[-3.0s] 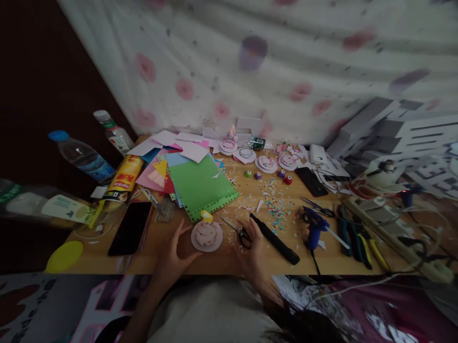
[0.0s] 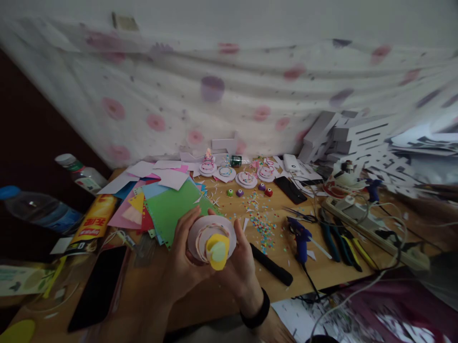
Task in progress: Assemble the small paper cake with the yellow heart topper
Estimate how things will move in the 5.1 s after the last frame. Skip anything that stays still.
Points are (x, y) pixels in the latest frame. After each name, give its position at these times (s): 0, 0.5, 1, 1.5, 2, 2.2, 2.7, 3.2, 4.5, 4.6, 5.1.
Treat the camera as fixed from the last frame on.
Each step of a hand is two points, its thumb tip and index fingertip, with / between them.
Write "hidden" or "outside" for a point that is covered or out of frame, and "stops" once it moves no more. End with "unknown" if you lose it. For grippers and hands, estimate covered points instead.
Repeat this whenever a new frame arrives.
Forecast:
small paper cake with yellow heart topper: (213, 242) (216, 241) (219, 231) (216, 233) (214, 236) (213, 236) (213, 235) (211, 241) (208, 250) (209, 250) (210, 246)
left hand: (221, 257)/(198, 211) (225, 260)/(204, 214) (181, 287)/(185, 308) (207, 253)/(193, 226) (217, 248)/(203, 220) (217, 247)/(203, 220) (217, 247)/(204, 221) (218, 245)/(209, 223) unknown
right hand: (232, 215)/(209, 213) (235, 216)/(212, 213) (241, 217)/(222, 213) (236, 220)/(219, 217) (231, 221)/(214, 219) (230, 220)/(215, 220) (229, 221)/(214, 222) (229, 221)/(213, 225) (228, 226)/(209, 225) (229, 225)/(210, 225) (229, 221)/(210, 218)

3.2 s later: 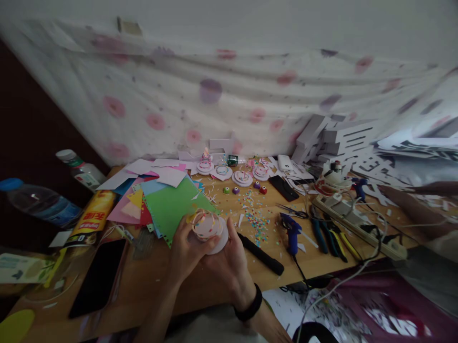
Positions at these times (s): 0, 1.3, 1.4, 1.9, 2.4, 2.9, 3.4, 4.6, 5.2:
right hand: (225, 212)/(211, 215) (224, 216)/(207, 215) (225, 215)/(208, 215) (225, 213)/(207, 209) (221, 216)/(204, 209) stops

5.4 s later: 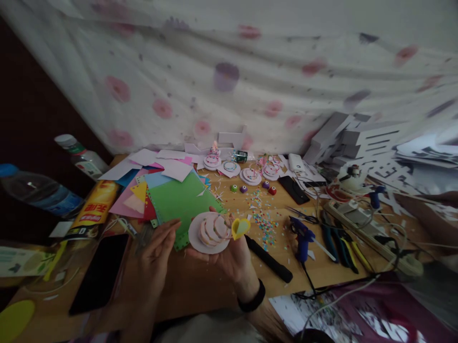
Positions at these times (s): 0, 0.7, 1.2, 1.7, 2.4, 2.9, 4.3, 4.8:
small paper cake with yellow heart topper: (212, 232) (210, 231) (211, 239) (208, 237) (208, 239) (209, 238) (203, 235) (206, 223)
left hand: (176, 230)/(180, 226) (172, 236)/(165, 249) (216, 247)/(206, 218) (211, 252)/(193, 215) (213, 238)/(198, 223) (211, 239)/(197, 220) (207, 233)/(184, 210) unknown
right hand: (227, 213)/(209, 210) (229, 242)/(212, 210) (227, 223)/(210, 215) (223, 221)/(211, 215) (215, 232)/(215, 213) (215, 237)/(217, 215) (213, 230)/(211, 214) (221, 212)/(207, 212)

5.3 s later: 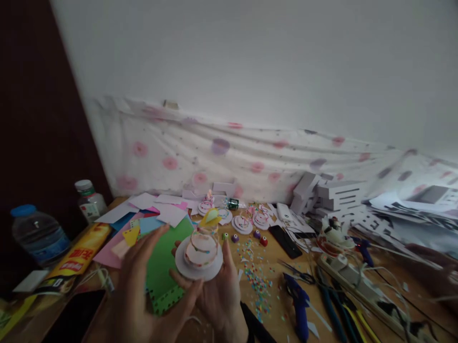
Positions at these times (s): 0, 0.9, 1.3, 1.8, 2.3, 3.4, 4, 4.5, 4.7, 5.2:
small paper cake with yellow heart topper: (200, 252) (198, 261) (207, 246) (202, 261) (206, 257) (207, 248) (205, 267) (197, 281) (196, 283) (197, 277)
left hand: (197, 271)/(169, 229) (204, 267)/(183, 228) (202, 272)/(178, 223) (197, 263)/(212, 238) (203, 256)/(218, 242) (205, 254)/(216, 238) (207, 303)/(190, 222) (202, 302)/(173, 248) (200, 299)/(174, 249) (164, 285)/(143, 248)
right hand: (225, 238)/(196, 237) (223, 244)/(208, 236) (235, 234)/(206, 229) (239, 242)/(193, 236) (240, 239)/(198, 234) (232, 238)/(199, 227) (222, 240)/(193, 254) (213, 247)/(184, 251) (213, 249)/(185, 252) (215, 248)/(185, 257)

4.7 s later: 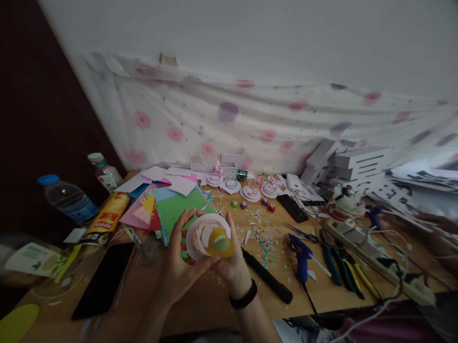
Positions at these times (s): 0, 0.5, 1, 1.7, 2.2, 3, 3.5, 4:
small paper cake with yellow heart topper: (210, 239) (211, 234) (214, 233) (208, 236) (208, 238) (215, 234) (221, 231) (221, 232)
left hand: (214, 250)/(188, 212) (182, 239)/(160, 210) (118, 230)/(89, 211) (219, 245)/(196, 215) (216, 247)/(190, 214) (220, 255)/(187, 214) unknown
right hand: (224, 213)/(198, 214) (226, 212)/(198, 218) (230, 217)/(209, 224) (223, 219)/(202, 222) (223, 226)/(204, 222) (229, 220)/(209, 217) (238, 216)/(217, 213) (236, 217)/(218, 215)

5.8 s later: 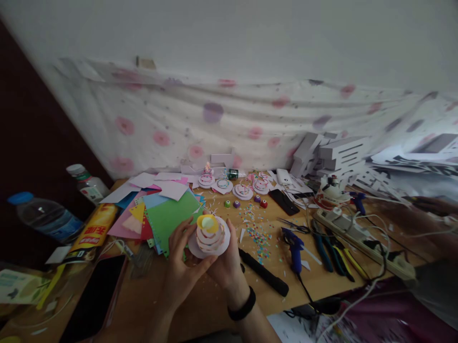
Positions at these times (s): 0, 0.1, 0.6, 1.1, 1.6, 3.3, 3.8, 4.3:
small paper cake with yellow heart topper: (210, 235) (209, 235) (206, 240) (205, 242) (204, 243) (231, 240) (235, 242) (229, 225)
right hand: (224, 217)/(206, 214) (224, 217)/(206, 214) (222, 219)/(203, 215) (219, 220)/(201, 219) (220, 222)/(201, 220) (212, 273)/(267, 220) (208, 268)/(265, 224) (249, 230)/(239, 202)

